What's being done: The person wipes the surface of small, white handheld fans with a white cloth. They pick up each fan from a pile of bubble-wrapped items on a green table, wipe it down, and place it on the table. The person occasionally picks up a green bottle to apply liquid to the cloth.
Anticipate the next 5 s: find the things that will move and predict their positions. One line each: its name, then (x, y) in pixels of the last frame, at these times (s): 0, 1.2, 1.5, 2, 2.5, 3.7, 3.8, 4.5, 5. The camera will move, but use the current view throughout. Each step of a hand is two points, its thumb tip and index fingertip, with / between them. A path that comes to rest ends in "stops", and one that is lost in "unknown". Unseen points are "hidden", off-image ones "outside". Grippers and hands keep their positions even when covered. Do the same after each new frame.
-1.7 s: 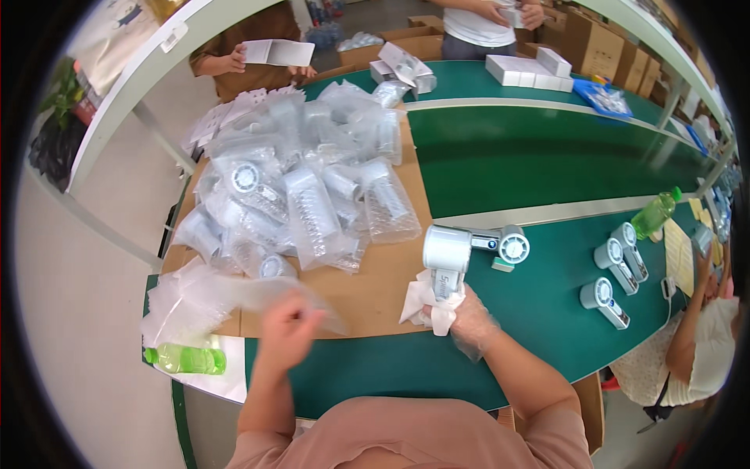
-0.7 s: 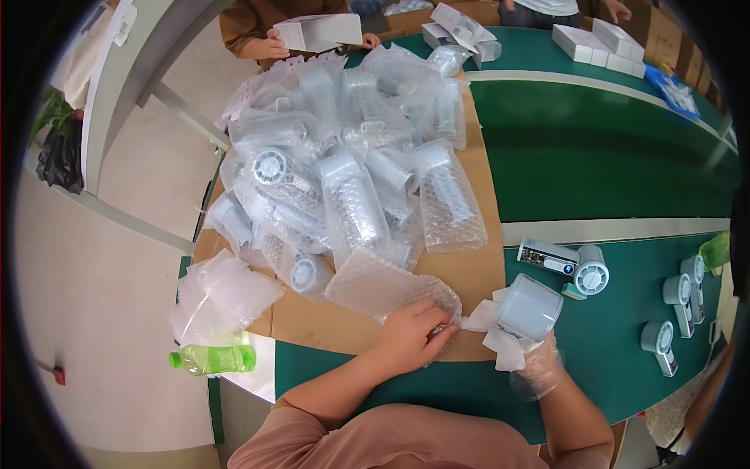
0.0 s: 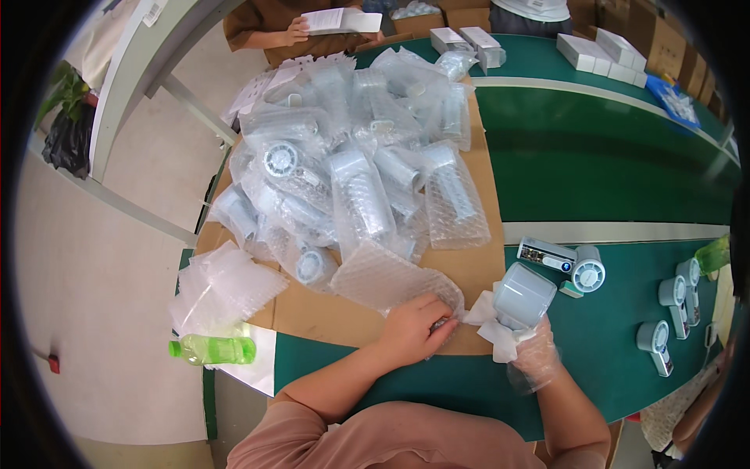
pale blue-white handheld fan: (523, 300) (536, 287) (655, 271) (683, 285) (677, 298) (389, 170) (376, 165) (454, 220) (532, 256)
white wiping cloth: (496, 327) (510, 322) (601, 310) (667, 314) (658, 328) (402, 196) (390, 187) (444, 260) (523, 316)
clear bubble-wrap pouch: (393, 283) (419, 298) (430, 344) (430, 344) (430, 344) (430, 344) (430, 344) (426, 319) (411, 335)
bubble-wrapped fan: (362, 199) (362, 199) (362, 199) (362, 199) (362, 199) (344, 182) (339, 177) (338, 186) (338, 186)
bubble-wrapped fan: (452, 196) (452, 196) (452, 196) (452, 196) (452, 196) (412, 163) (406, 159) (402, 175) (402, 175)
left hand: (453, 322)/(446, 319) (470, 353)/(471, 344) (397, 317)/(397, 311) (409, 288)/(413, 279) (383, 297)/(379, 286) (348, 231)/(347, 180) (344, 225)/(342, 175) (437, 365)/(443, 322) (462, 361)/(453, 322)
right hand: (488, 330)/(500, 294) (495, 320)/(512, 280) (608, 298)/(614, 273) (678, 303)/(676, 282) (664, 330)/(663, 318) (394, 198)/(402, 169) (383, 188)/(382, 169) (442, 259)/(441, 228) (529, 305)/(533, 281)

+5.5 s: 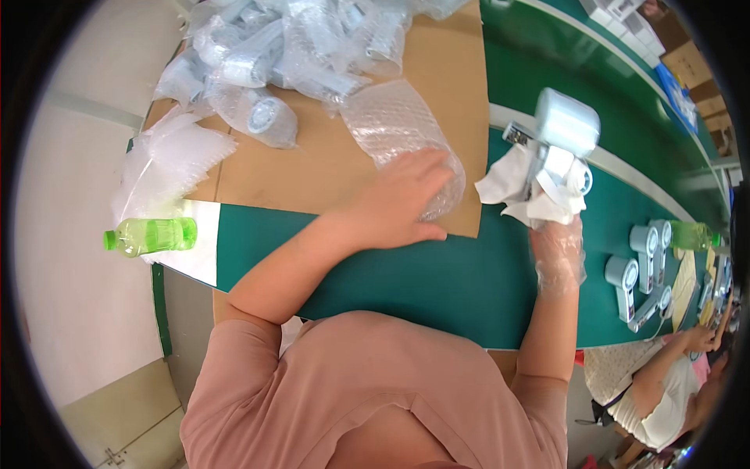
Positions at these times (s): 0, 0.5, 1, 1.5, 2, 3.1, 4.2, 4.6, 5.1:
pale blue-white handheld fan: (564, 135) (528, 154) (433, 188) (425, 176) (441, 162) (447, 160) (450, 152) (448, 249) (414, 284)
white wiping cloth: (533, 190) (523, 230) (462, 237) (455, 225) (461, 218) (463, 211) (504, 216) (492, 280) (440, 335)
clear bubble-wrap pouch: (402, 141) (398, 142) (380, 118) (409, 99) (449, 102) (407, 108) (420, 138) (432, 245) (418, 282)
left hand: (433, 226)/(448, 174) (425, 182)/(422, 172) (414, 146)/(412, 146) (408, 172)/(410, 157) (397, 162)/(396, 162) (447, 170)/(447, 153) (487, 204)/(489, 189) (478, 199)/(470, 209) (403, 250)/(400, 246)
right hand: (530, 196)/(543, 179) (520, 220)/(526, 205) (462, 236)/(442, 224) (465, 213)/(453, 206) (478, 195)/(463, 189) (456, 219)/(467, 190) (485, 225)/(501, 202) (499, 300)/(488, 227) (468, 329)/(468, 290)

